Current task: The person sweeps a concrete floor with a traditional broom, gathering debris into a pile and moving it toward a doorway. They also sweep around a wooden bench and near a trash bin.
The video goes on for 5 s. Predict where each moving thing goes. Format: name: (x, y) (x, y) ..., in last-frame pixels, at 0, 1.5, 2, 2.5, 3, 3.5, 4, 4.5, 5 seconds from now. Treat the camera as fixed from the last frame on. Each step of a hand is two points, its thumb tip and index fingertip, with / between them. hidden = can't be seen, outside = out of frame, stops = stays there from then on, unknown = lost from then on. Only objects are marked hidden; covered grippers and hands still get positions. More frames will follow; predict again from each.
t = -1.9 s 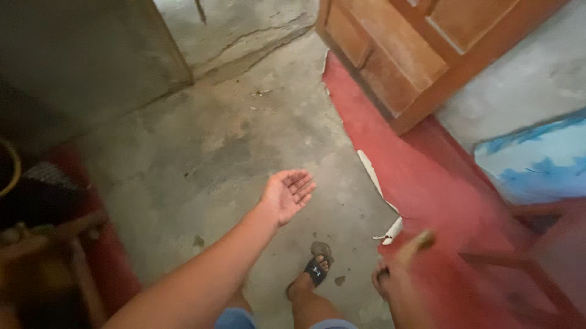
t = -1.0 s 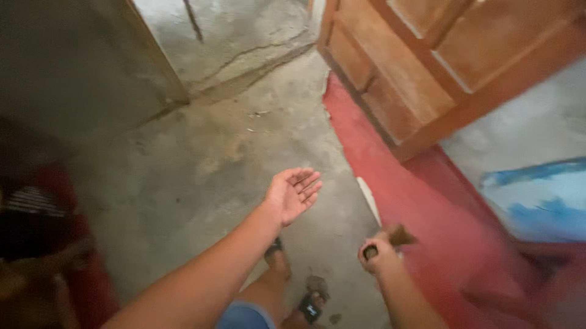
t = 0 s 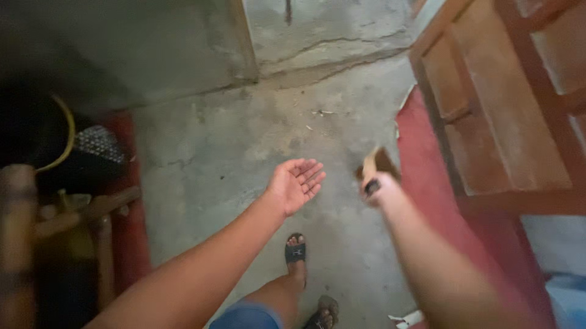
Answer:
straw broom: (374, 166) (390, 122) (417, 93) (341, 119) outside (336, 123) (363, 201) (324, 129) outside
left hand: (301, 162)/(315, 162) (319, 125)/(326, 117) (318, 133)/(324, 122) (309, 218)/(310, 200) outside (314, 299)/(307, 278) (314, 242)/(309, 224) (315, 314)/(307, 292) outside
right hand: (368, 178)/(367, 181) (386, 129)/(386, 132) (407, 107)/(407, 109) (386, 140)/(386, 147) (347, 302)/(357, 302) (366, 111)/(366, 117) (387, 167)/(396, 172) (362, 134)/(364, 135) outside

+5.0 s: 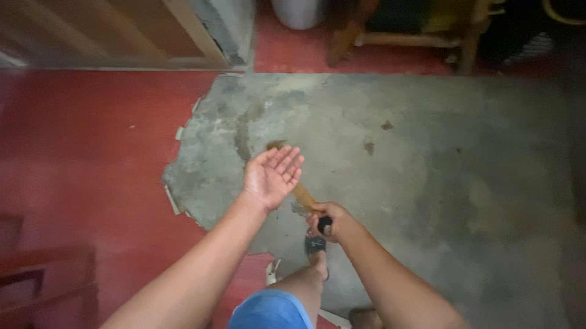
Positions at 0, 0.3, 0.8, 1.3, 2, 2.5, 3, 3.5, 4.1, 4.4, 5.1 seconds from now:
straw broom: (299, 190) (401, 211) (337, 157) (466, 174) (452, 207) (497, 215) (403, 181) (234, 174) (334, 156) (309, 154) (354, 152)
left hand: (273, 151)/(289, 148) (262, 141)/(278, 138) (319, 122)/(332, 121) (358, 117)/(372, 117) (443, 114)/(456, 121) (420, 118)/(434, 125) (333, 142)/(344, 145) (214, 161)/(229, 157) (194, 164)/(210, 160) (229, 140)/(244, 137) (230, 136)/(247, 132)
right hand: (314, 206)/(313, 214) (430, 244)/(422, 249) (358, 185)/(355, 179) (482, 204)/(477, 206) (459, 248)/(459, 251) (495, 255)/(486, 259) (421, 208)/(418, 213) (267, 203)/(267, 203) (350, 176)/(350, 180) (322, 186)/(318, 192) (374, 175)/(371, 180)

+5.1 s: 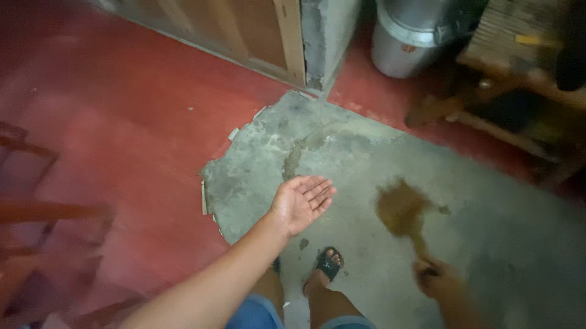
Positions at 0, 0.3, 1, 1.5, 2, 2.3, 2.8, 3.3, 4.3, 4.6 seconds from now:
straw broom: (410, 227) (452, 246) (155, 180) (306, 132) (225, 84) (303, 99) (338, 149) (407, 223) outside (482, 293)
left hand: (307, 178)/(322, 178) (276, 162)/(293, 161) (169, 129)/(185, 127) (165, 126)/(182, 124) (175, 108)/(190, 108) (174, 109)/(191, 110) (241, 110)/(256, 114) (315, 157)/(328, 163) (451, 209)/(459, 225) (474, 202)/(481, 217)
right hand: (423, 260)/(418, 264) (422, 241)/(421, 243) (199, 183)/(200, 184) (304, 144)/(304, 146) (243, 102)/(244, 104) (315, 105)/(317, 109) (331, 179)/(328, 182) (413, 252)/(410, 256) outside outside

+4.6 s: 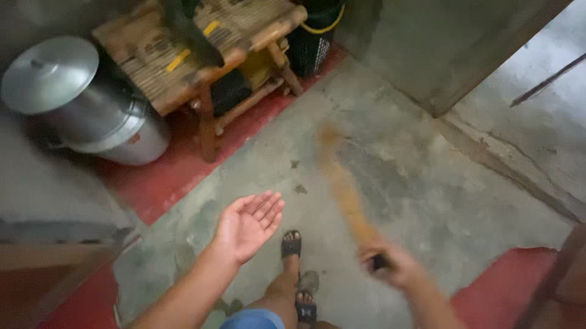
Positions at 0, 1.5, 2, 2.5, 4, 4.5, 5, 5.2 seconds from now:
straw broom: (345, 194) (411, 153) (396, 129) (511, 122) (485, 315) (493, 133) (502, 197) (471, 263)
left hand: (253, 197)/(270, 193) (339, 98)/(351, 101) (395, 81)/(409, 86) (384, 72)/(394, 79) (531, 98)/(536, 111) (508, 56)/(513, 67) (522, 45)/(527, 56) (528, 43)/(535, 52)
right hand: (370, 245)/(373, 247) (434, 188)/(433, 194) (423, 163)/(418, 167) (508, 150)/(499, 155) (410, 307)/(408, 312) (469, 143)/(465, 145) (445, 217)/(442, 221) (430, 248)/(428, 249)

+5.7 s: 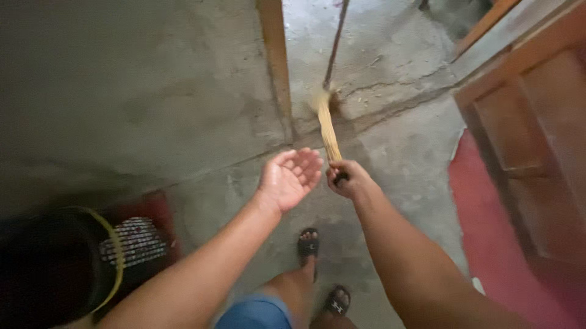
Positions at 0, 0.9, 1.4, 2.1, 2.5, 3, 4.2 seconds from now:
straw broom: (328, 130) (343, 106) (354, 150) (332, 179) (400, 105) (360, 132) (406, 128)
left hand: (293, 153)/(306, 151) (283, 140)/(295, 137) (312, 123)/(324, 120) (318, 113)/(329, 109) (293, 122)/(307, 119) (327, 23)/(340, 15) (372, 88)/(383, 84)
right hand: (333, 163)/(336, 166) (344, 150)/(349, 153) (349, 169)/(354, 173) (343, 190)/(349, 193) (405, 145)/(409, 146) (380, 147)/(381, 148) (422, 196)/(427, 180)

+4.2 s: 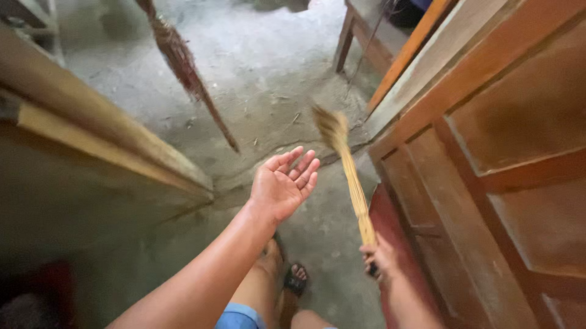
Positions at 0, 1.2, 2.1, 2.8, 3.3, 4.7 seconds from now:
straw broom: (351, 178) (327, 199) (353, 145) (372, 164) (361, 136) (459, 151)
left hand: (287, 157)/(299, 152) (301, 146)/(311, 144) (287, 139)/(298, 135) (293, 141)/(302, 137) (292, 143)/(301, 138) (321, 164)/(332, 163)
right hand: (365, 251)/(371, 234) (336, 237)/(340, 235) (370, 207)/(377, 186) (353, 209)/(360, 206) (360, 170)/(365, 175) (474, 203)/(470, 203)

